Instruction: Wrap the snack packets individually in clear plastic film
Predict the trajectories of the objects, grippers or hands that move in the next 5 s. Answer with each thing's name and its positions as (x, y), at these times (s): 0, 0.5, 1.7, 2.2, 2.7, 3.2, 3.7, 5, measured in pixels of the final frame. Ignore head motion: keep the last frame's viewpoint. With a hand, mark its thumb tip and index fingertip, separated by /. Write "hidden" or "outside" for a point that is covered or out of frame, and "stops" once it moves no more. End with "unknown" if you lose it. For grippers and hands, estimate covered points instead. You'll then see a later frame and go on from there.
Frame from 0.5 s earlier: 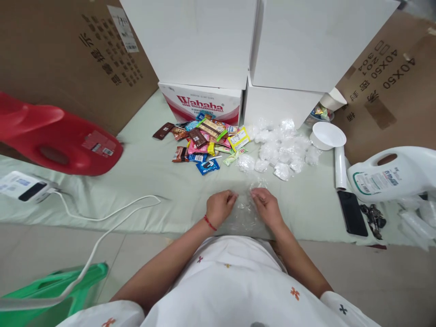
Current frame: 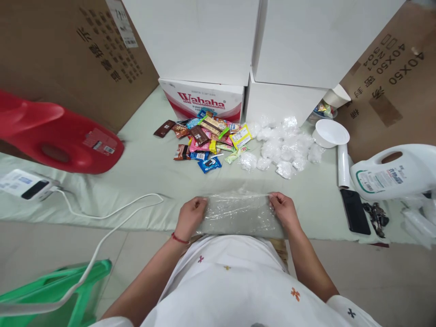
clear plastic film sheet: (240, 213) (237, 212) (232, 202) stops
long pale green snack packet: (234, 156) (234, 156) (234, 156) (234, 156) (226, 151) (233, 178) (229, 190) (229, 202)
yellow and white snack packet: (240, 136) (240, 136) (240, 136) (240, 136) (244, 137) (247, 149) stops
left hand: (207, 198)/(205, 205) (228, 192)/(227, 196) (223, 206)/(224, 186) (221, 198)/(225, 184) (222, 200)/(225, 185) (219, 198)/(220, 178) (212, 194)/(220, 187) (211, 194)/(221, 185)
right hand: (269, 195)/(267, 200) (251, 194)/(249, 191) (260, 163)/(257, 157) (239, 160)/(237, 157) (224, 151)/(226, 146) (244, 184)/(245, 185) (235, 189)/(236, 185) (228, 172)/(230, 165)

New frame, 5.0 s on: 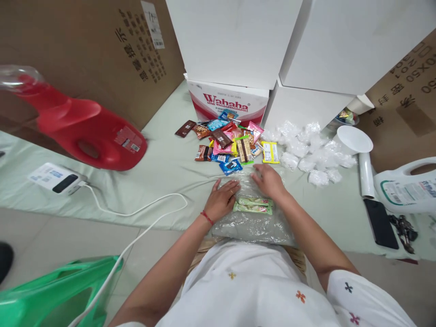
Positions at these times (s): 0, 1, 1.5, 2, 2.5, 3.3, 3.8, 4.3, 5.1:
clear plastic film sheet: (253, 211) (253, 211) (253, 211) (253, 211) (253, 211) (253, 211) (253, 211) (251, 209) (246, 194)
long red snack packet: hidden hidden hidden (231, 129) (227, 129) (249, 192) (253, 198) (253, 198) (249, 199)
left hand: (233, 197)/(243, 188) (234, 197)/(242, 189) (233, 196)/(241, 188) (233, 197)/(241, 189) (234, 196)/(242, 189) (228, 197)/(239, 191) (220, 198)/(228, 193) (215, 229)/(221, 229) (239, 211)/(253, 203)
right hand: (251, 175)/(252, 168) (229, 127)/(227, 128) (229, 128)/(227, 127) (240, 130)/(239, 126) (235, 124)/(234, 126) (259, 191)/(253, 186) (280, 224)/(273, 210) (287, 227)/(281, 228) (256, 180)/(253, 175)

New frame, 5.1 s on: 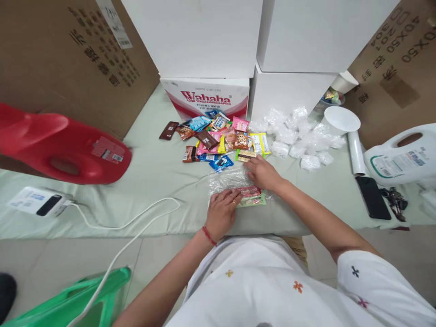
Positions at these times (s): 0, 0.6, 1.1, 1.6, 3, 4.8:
clear plastic film sheet: (240, 188) (238, 197) (244, 194) (254, 191) (258, 185) (332, 119)
long pale green snack packet: (250, 201) (242, 203) (233, 203) (245, 198) (262, 185) hidden
long red snack packet: (242, 193) (242, 192) (243, 192) (249, 189) (257, 185) (331, 119)
left hand: (233, 206)/(246, 196) (233, 205)/(246, 198) (221, 193)/(216, 195) (234, 190)/(238, 195) (266, 205)/(271, 207) (236, 203)/(239, 203)
right hand: (248, 173)/(244, 168) (247, 198)/(238, 195) (246, 209)/(235, 203) (246, 214)/(238, 212) (264, 190)/(262, 184) (335, 104)/(338, 108)

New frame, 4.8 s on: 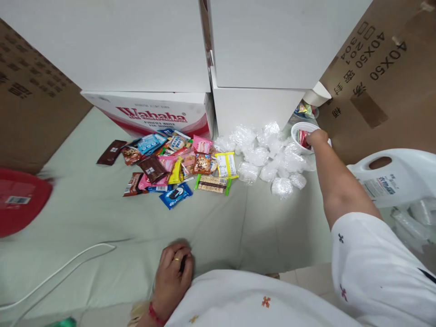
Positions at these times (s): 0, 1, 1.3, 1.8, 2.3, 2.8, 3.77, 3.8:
clear plastic film sheet: (305, 139) (308, 148) stops
long red snack packet: (304, 139) (308, 148) stops
clear plastic film sheet: hidden (229, 226) (213, 221) (220, 231) (231, 225) (234, 234) stops
folded wad of plastic film: hidden (236, 219) (254, 229) hidden hidden hidden hidden hidden
left hand: (188, 254)/(192, 254) (232, 239)/(222, 220) (213, 229)/(208, 227) (217, 239)/(214, 237) (215, 232)/(211, 228) (217, 237)/(213, 234) (217, 239)/(210, 232) (217, 237)/(207, 230)
right hand: (307, 123)/(312, 126) (238, 231)/(247, 226) (266, 232)/(271, 226) (231, 231)/(234, 213) (252, 225)/(254, 219) (248, 231)/(247, 230) (254, 253)/(253, 239) (254, 252)/(253, 240)

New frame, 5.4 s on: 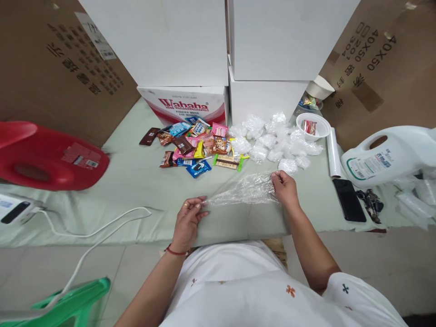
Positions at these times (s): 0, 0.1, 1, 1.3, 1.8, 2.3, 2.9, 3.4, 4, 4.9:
clear plastic film sheet: (247, 191) (245, 194) (244, 202) (234, 206) (215, 197) (231, 195) (237, 199) (237, 202) (229, 199) (230, 198)
right hand: (271, 174)/(273, 181) (270, 175)/(272, 183) (280, 182)/(277, 178) (253, 191)/(254, 199) (232, 197)/(236, 205) (263, 187)/(271, 194) (262, 191)/(266, 187) (263, 191)/(267, 183) (257, 195)/(250, 193) (250, 194)/(245, 191)

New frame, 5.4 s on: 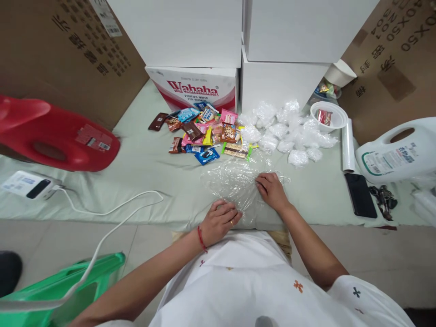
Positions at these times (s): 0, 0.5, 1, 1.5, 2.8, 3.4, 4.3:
clear plastic film sheet: (240, 186) (239, 188) (241, 190) (246, 192) (234, 197) stops
green-edged wafer packet: (236, 150) (236, 150) (236, 150) (236, 150) hidden (240, 183) (246, 190)
left hand: (235, 217)/(244, 216) (240, 216)/(247, 219) (242, 231)/(242, 233) (237, 183)/(238, 183) (235, 185)/(233, 171) (222, 183)/(222, 171) (226, 182)/(229, 175)

